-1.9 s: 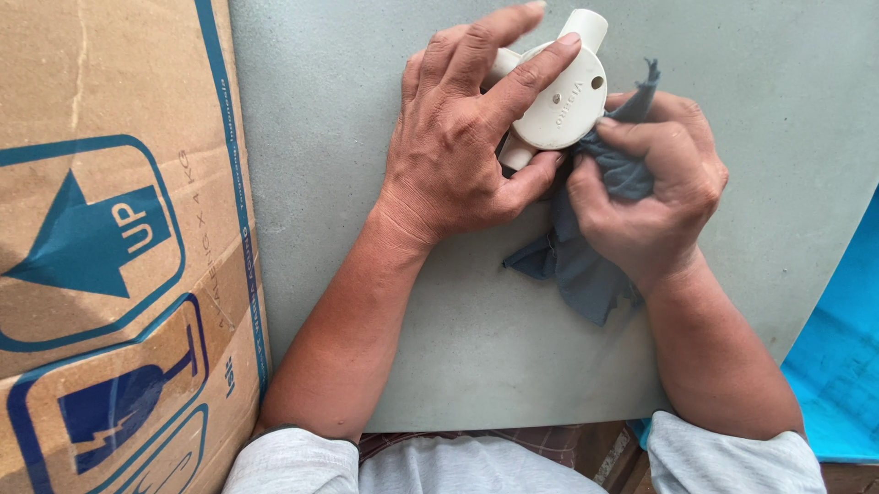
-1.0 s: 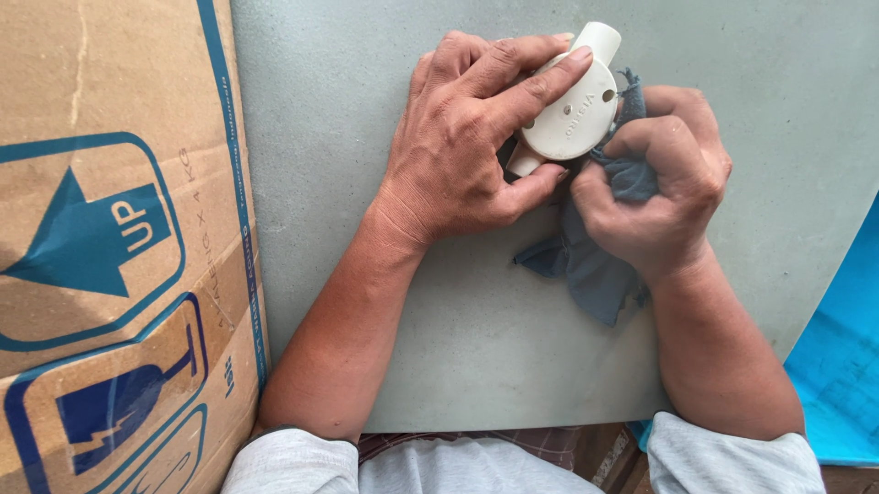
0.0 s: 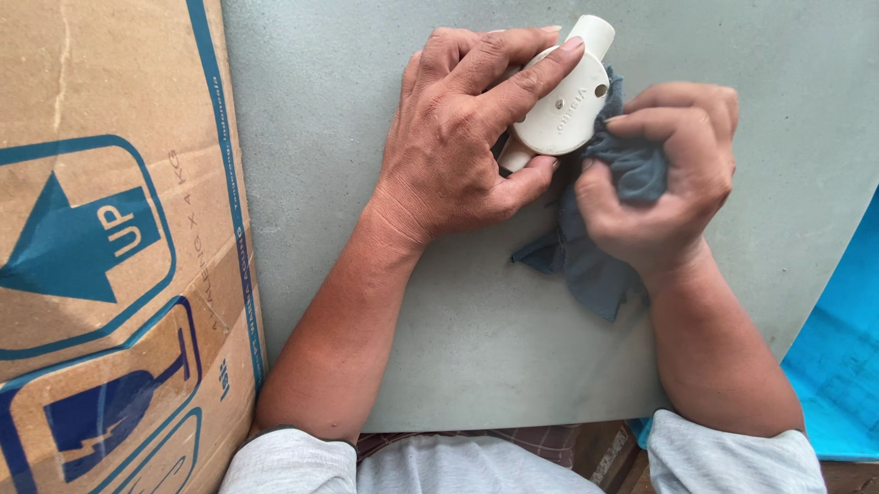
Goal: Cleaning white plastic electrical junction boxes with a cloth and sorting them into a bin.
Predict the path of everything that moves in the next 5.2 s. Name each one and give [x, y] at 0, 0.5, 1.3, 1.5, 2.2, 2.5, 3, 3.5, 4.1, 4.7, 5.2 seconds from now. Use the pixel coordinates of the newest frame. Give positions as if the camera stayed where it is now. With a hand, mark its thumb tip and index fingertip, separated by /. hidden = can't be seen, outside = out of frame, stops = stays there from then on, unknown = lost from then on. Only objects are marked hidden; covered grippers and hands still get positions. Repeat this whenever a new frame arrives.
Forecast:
white four-way junction box: [559, 100] [559, 99] [569, 90] [567, 94] [569, 98] [571, 98] [572, 87] [572, 81] [563, 84] stops
blue-grey cloth: [604, 213] [603, 216] [617, 212] [596, 220] [589, 229] [586, 232] [581, 248] [578, 245] [581, 249] [583, 248] [586, 243]
left hand: [553, 153]/[576, 47] [546, 155]/[581, 44] [527, 169]/[573, 35] [542, 162]/[568, 36] [549, 167]/[572, 38] [554, 163]/[574, 35] [557, 167]/[564, 25] [561, 161]/[558, 19] [564, 142]/[574, 46] [569, 134]/[566, 43] [543, 145]/[568, 56]
right hand: [600, 156]/[617, 131] [593, 151]/[614, 138] [666, 135]/[685, 124] [606, 153]/[622, 136] [609, 142]/[605, 122] [598, 150]/[595, 134] [583, 166]/[584, 159] [579, 173]/[582, 151] [579, 167]/[574, 161] [592, 167]/[579, 153] [607, 151]/[605, 136]

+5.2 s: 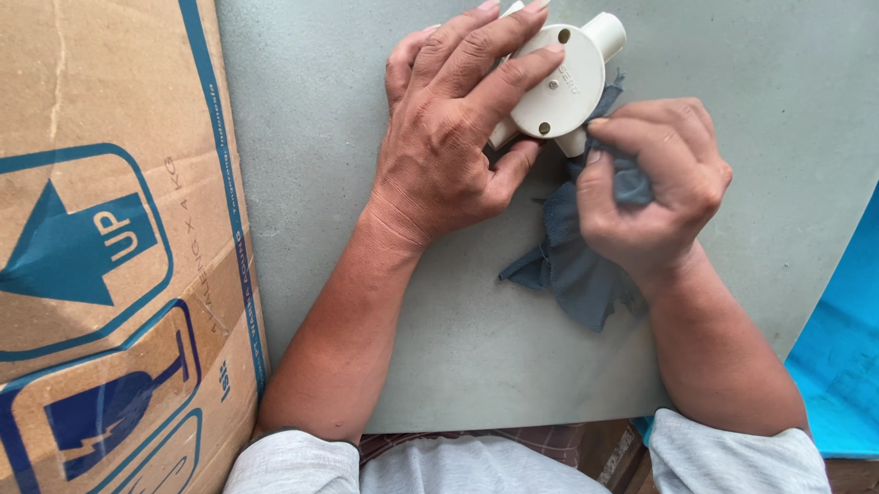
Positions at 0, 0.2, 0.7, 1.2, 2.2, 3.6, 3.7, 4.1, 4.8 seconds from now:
white four-way junction box: [554, 82] [543, 84] [536, 88] [539, 89] [548, 92] stops
blue-grey cloth: [580, 240] [584, 239] [581, 236] [595, 219] [584, 234] stops
left hand: [535, 144]/[557, 55] [540, 144]/[574, 65] [541, 171]/[568, 43] [536, 172]/[564, 40] [534, 165]/[577, 54] [522, 170]/[576, 52] stops
right hand: [599, 148]/[596, 134] [599, 151]/[589, 133] [590, 143]/[583, 131] [603, 132]/[619, 112] [585, 139]/[592, 140] [594, 132]/[599, 125] [586, 134]/[588, 131] [590, 157]/[610, 136] [598, 134]/[609, 135]

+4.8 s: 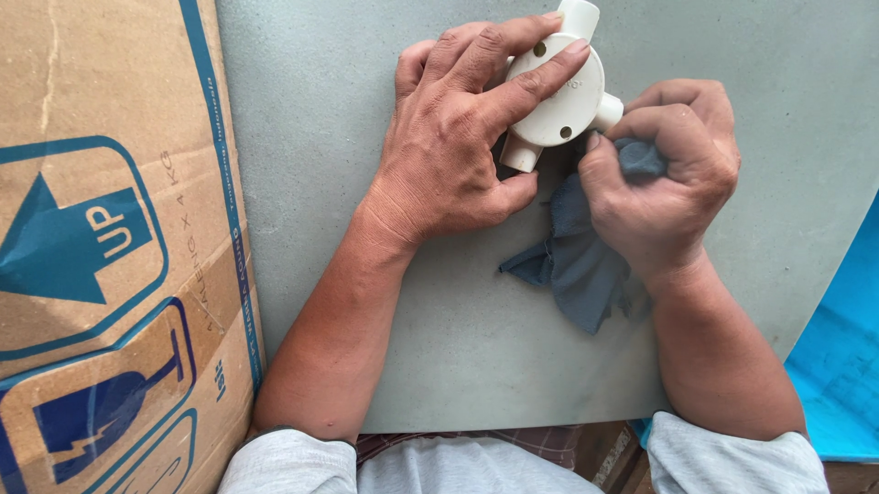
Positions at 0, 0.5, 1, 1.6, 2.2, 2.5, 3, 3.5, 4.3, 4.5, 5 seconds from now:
blue-grey cloth: [588, 233] [591, 225] [592, 221] [586, 228] [587, 226] [585, 230] [590, 224] [589, 228] [569, 254] [575, 239] [573, 248]
left hand: [530, 170]/[585, 54] [524, 166]/[573, 46] [528, 168]/[572, 42] [528, 166]/[583, 55] [529, 169]/[582, 50] [526, 169]/[584, 50] [527, 171]/[585, 52] [530, 172]/[588, 59] [529, 152]/[575, 40] [529, 173]/[578, 42] [532, 157]/[566, 34]
right hand: [602, 136]/[613, 137] [631, 130]/[643, 135] [617, 144]/[649, 156] [604, 142]/[619, 141] [604, 150]/[619, 148] [617, 149]/[617, 137] [594, 133]/[632, 113] [601, 135]/[615, 129] [567, 170]/[578, 182] [608, 131]/[626, 154] [589, 151]/[599, 176]

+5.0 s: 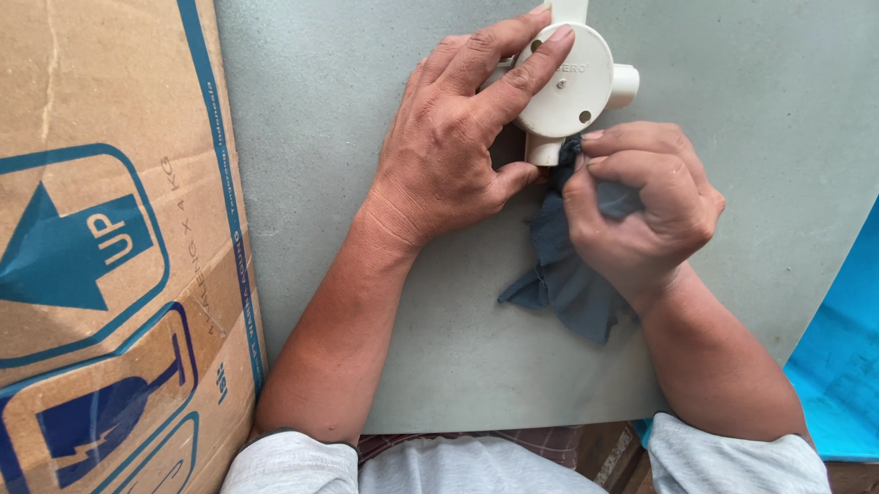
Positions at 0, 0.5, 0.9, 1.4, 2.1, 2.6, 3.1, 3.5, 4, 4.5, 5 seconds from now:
white four-way junction box: [562, 81] [564, 83] [562, 86] [561, 90] [567, 121] [559, 369] outside outside outside outside [833, 385]
blue-grey cloth: [571, 250] [568, 257] [567, 260] [582, 250] [611, 266] stops
left hand: [531, 158]/[564, 35] [529, 153]/[573, 43] [532, 148]/[572, 40] [522, 162]/[571, 45] [518, 191]/[569, 53] [530, 421]/[499, 355] outside outside outside outside [777, 380]/[854, 363]
right hand: [588, 152]/[597, 177] [563, 175]/[564, 186] [550, 189]/[551, 197] [606, 185]/[603, 192] [621, 167]/[628, 127] [617, 382]/[636, 371] outside outside outside [869, 475]/outside [820, 407]/[863, 392]

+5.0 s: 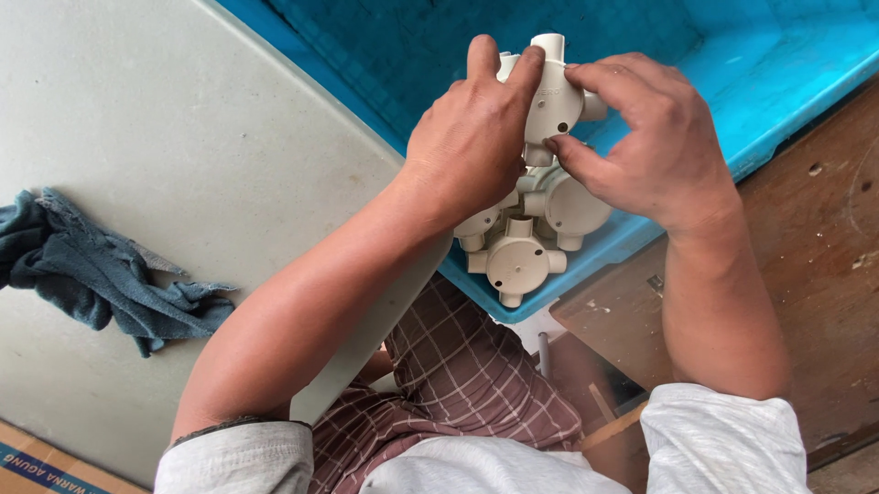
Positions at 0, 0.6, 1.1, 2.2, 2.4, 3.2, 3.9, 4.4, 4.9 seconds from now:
white four-way junction box: [544, 100] [527, 108] [523, 108] [514, 125] [514, 125] hidden hidden hidden hidden
left hand: [511, 151]/[532, 54] [508, 153]/[513, 97] [509, 157]/[511, 104] [446, 274]/[437, 240] [346, 403]/[300, 361] outside outside outside outside
right hand: [559, 138]/[564, 76] [538, 131]/[540, 82] [529, 131]/[537, 91] [478, 261]/[475, 230] [379, 382]/[349, 374] outside outside outside outside

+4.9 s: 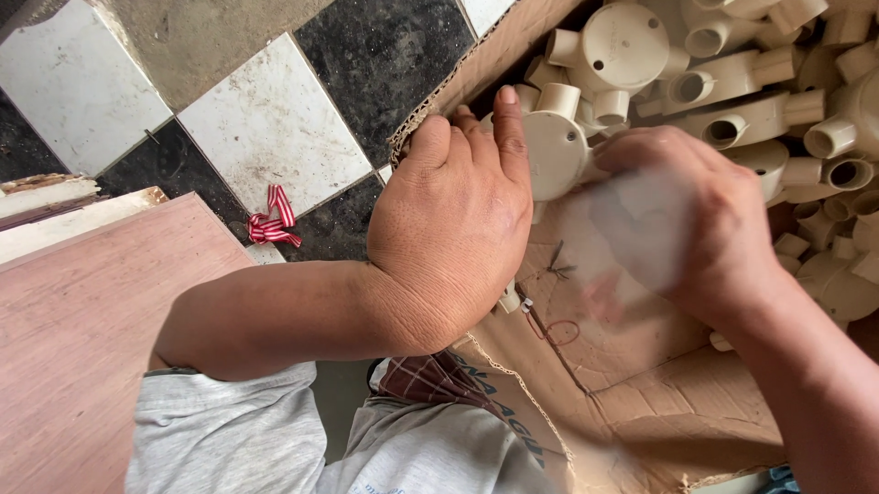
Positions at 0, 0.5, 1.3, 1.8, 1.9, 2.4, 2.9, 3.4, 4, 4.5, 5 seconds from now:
blue-grey cloth: [783, 480] [783, 480] [783, 480] [783, 480] [783, 480] [783, 480] [783, 480] outside [845, 493] [851, 493] outside
white four-way junction box: [547, 154] [565, 166] [782, 428] outside outside outside [737, 455] [779, 439] [835, 431] [846, 438] [840, 439]
left hand: [506, 174]/[507, 94] [504, 180]/[496, 131] [698, 484]/[801, 443] outside outside outside [701, 472]/[772, 462] [732, 464]/[844, 450] [807, 473]/outside [821, 470]/outside [825, 464]/outside
right hand: [598, 197]/[603, 164] [618, 206]/[635, 164] [878, 485]/outside outside outside outside outside/[812, 493] outside [864, 469]/[873, 464] [872, 474]/outside [878, 474]/outside

